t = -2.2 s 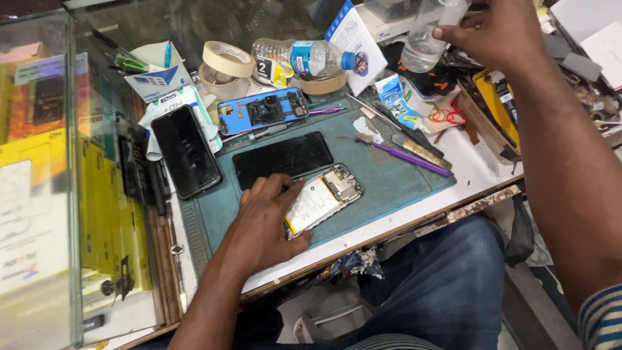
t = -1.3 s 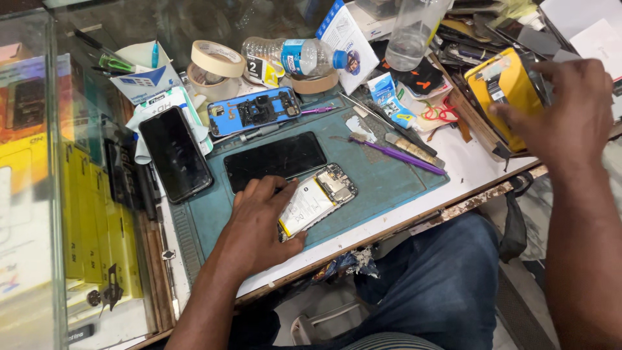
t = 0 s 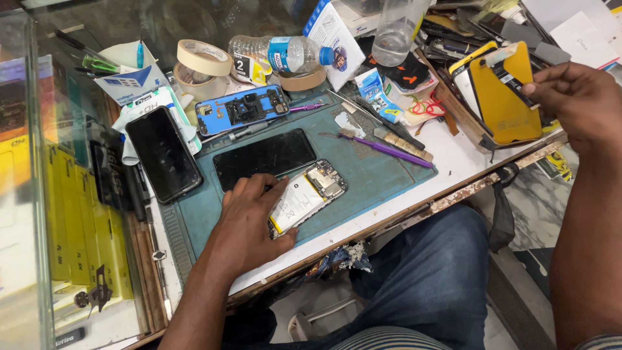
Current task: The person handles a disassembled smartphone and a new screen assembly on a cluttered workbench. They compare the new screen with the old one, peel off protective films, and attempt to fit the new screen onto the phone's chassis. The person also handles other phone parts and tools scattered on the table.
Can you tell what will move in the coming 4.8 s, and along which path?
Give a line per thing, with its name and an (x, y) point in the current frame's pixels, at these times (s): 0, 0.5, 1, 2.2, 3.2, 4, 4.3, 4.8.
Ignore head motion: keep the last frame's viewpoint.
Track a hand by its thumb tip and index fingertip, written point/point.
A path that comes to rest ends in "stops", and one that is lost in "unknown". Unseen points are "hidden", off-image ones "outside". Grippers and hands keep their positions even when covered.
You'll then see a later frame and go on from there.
yellow-backed replacement screen: (505, 94) (545, 62) (449, 118) (386, 161) (329, 189) (329, 185) (326, 191) (330, 204)
disassembled phone chassis: (305, 198) (305, 198) (300, 202) (291, 204) (273, 226) stops
white phone battery with yellow edge: (294, 204) (295, 204) (289, 207) (283, 208) (272, 225) stops
left hand: (291, 236)/(285, 183) (290, 236)/(283, 182) (291, 242)/(280, 179) (271, 205)/(273, 185) (274, 184)/(276, 177) (269, 185)/(270, 170) (267, 184)/(268, 168) (262, 180)/(268, 162)
right hand: (528, 89)/(535, 86) (560, 73)/(568, 53) (460, 130)/(458, 111) (404, 170)/(401, 148) (375, 181)/(351, 181) (372, 191)/(350, 185) (395, 181)/(344, 191) (379, 204)/(331, 200)

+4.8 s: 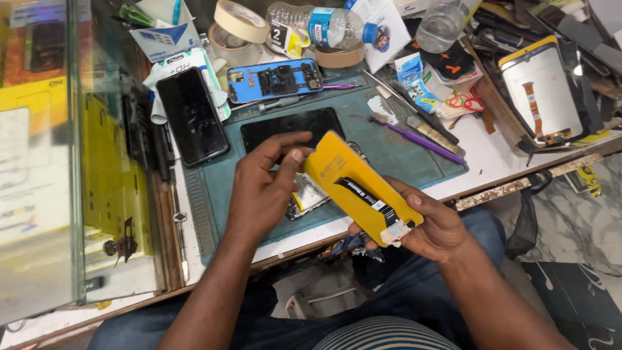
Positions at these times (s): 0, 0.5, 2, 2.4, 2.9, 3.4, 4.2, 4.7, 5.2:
yellow-backed replacement screen: (362, 189) (424, 133) (426, 136) (424, 137) (410, 141) (394, 147) (374, 165) (366, 169) (360, 171)
disassembled phone chassis: (311, 192) (332, 180) (338, 167) (335, 164) (318, 150) (304, 144) (285, 136) (282, 138) (279, 137)
white phone battery with yellow edge: (310, 192) (322, 183) (328, 179) (328, 176) hidden hidden hidden hidden hidden
left hand: (300, 153)/(307, 135) (293, 175)/(297, 154) (330, 204)/(326, 141) (333, 195)/(329, 144) (301, 146)/(320, 131) (278, 142)/(307, 132) (265, 141)/(288, 119) (261, 143)/(282, 118) (264, 145)/(277, 117)
right hand: (417, 195)/(363, 185) (458, 166)/(423, 132) (458, 168)/(425, 131) (458, 167)/(423, 132) (430, 179)/(413, 143) (404, 185)/(396, 150) (379, 213)/(378, 163) (370, 218)/(371, 170) (365, 225)/(367, 174)

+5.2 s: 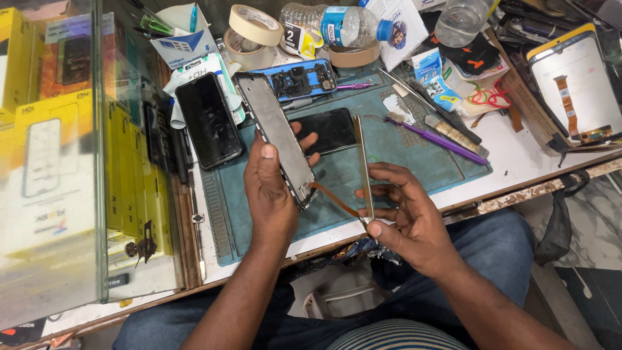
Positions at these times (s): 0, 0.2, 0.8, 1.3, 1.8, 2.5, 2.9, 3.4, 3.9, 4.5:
yellow-backed replacement screen: (363, 170) (363, 167) (361, 153) (350, 159) (352, 153) (350, 150) (348, 149) (343, 150) (340, 151) (336, 139)
disassembled phone chassis: (277, 140) (279, 139) (295, 141) (306, 135) (292, 138) (297, 138) (296, 138) (283, 133) (287, 125) (283, 131)
white phone battery with yellow edge: hidden hidden hidden hidden (304, 177) (295, 168) (295, 170) (305, 177) (301, 179) hidden
left hand: (264, 149)/(280, 120) (270, 151)/(280, 117) (289, 158)/(300, 121) (303, 143)/(302, 116) (290, 140)/(295, 128) (309, 150)/(289, 122) (306, 150)/(265, 107) (287, 136)/(265, 104) (300, 143)/(270, 101) (271, 141)/(277, 111)
right hand: (369, 225)/(370, 173) (369, 223)/(371, 171) (365, 214)/(368, 159) (363, 211)/(359, 162) (364, 203)/(360, 157) (362, 201)/(357, 157) (361, 200)/(355, 155) (357, 201)/(350, 158) (353, 198)/(349, 143) (348, 206)/(350, 144)

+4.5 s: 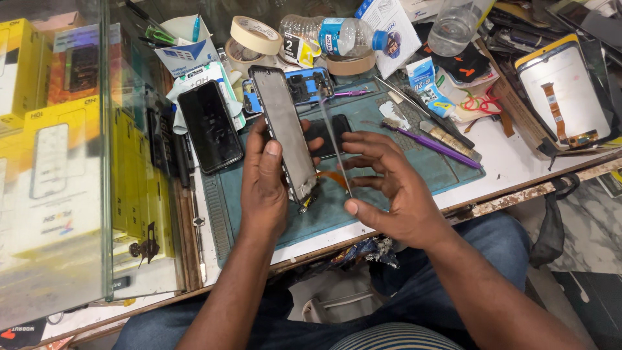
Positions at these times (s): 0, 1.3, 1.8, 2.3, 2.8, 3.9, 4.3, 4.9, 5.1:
yellow-backed replacement screen: (335, 141) (385, 173) (391, 179) (387, 178) (377, 178) (353, 164) (352, 175) (343, 185) (336, 172)
disassembled phone chassis: (284, 133) (367, 142) (371, 153) (361, 157) (357, 159) (339, 150) (332, 158) (320, 167) (318, 172)
left hand: (272, 143)/(278, 114) (349, 147)/(342, 117) (355, 176)/(343, 135) (368, 136)/(318, 98) (379, 121)/(330, 88) (332, 140)/(325, 112) (301, 151)/(316, 132) (298, 172)/(305, 143) (294, 157)/(299, 138)
right hand: (347, 206)/(348, 146) (397, 170)/(368, 157) (411, 177)/(365, 165) (392, 196)/(363, 158) (377, 206)/(362, 165) (347, 214)/(362, 168) (348, 217)/(358, 175) (345, 233)/(348, 182) (350, 217)/(353, 176)

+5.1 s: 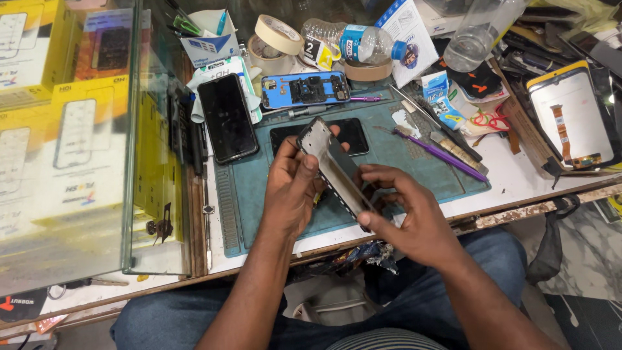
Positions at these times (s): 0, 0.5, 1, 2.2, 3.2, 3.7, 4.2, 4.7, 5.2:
yellow-backed replacement screen: (350, 175) (356, 165) (354, 173) (367, 163) (380, 175) (361, 198) (351, 196) (367, 170) (347, 177)
disassembled phone chassis: (332, 173) (328, 168) (316, 163) (328, 180) (330, 183) (325, 185) (323, 183) (321, 180) (307, 176)
left hand: (312, 155)/(316, 138) (301, 145)/(303, 142) (285, 143)/(291, 131) (316, 150)/(311, 141) (319, 152)/(315, 147) (300, 144)/(308, 149) (300, 147)/(306, 149) (295, 155)/(304, 139) (279, 157)/(287, 131)
right hand: (360, 220)/(365, 180) (377, 201)/(375, 179) (374, 211)/(376, 178) (383, 186)/(371, 162) (400, 223)/(387, 168) (400, 237)/(371, 179) (381, 235)/(363, 175) (376, 214)/(379, 162) (367, 223)/(362, 178)

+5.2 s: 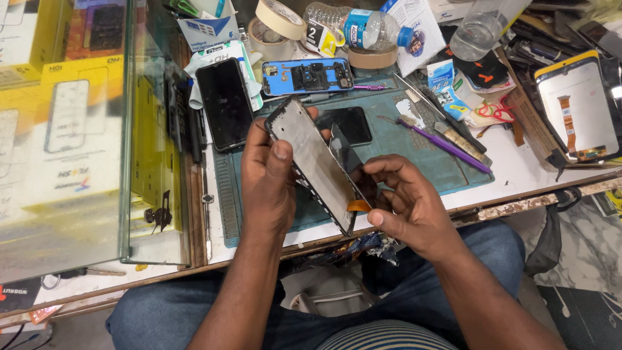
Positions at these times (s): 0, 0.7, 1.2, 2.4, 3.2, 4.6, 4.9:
yellow-backed replacement screen: (352, 167) (353, 166) (366, 164) (371, 167) (388, 161) (492, 157) (565, 140)
disassembled phone chassis: (311, 165) (311, 160) (317, 158) (335, 166) (331, 169) (330, 169) (322, 164)
left hand: (284, 145)/(291, 117) (287, 164)/(283, 121) (302, 156)/(282, 127) (343, 190)/(310, 137) (322, 180)/(305, 136) (315, 170)/(300, 136) (304, 165)/(290, 132)
right hand: (372, 215)/(367, 168) (372, 212)/(369, 169) (394, 196)/(372, 166) (371, 204)/(372, 162) (380, 203)/(388, 157) (443, 194)/(461, 153) (496, 177)/(514, 142)

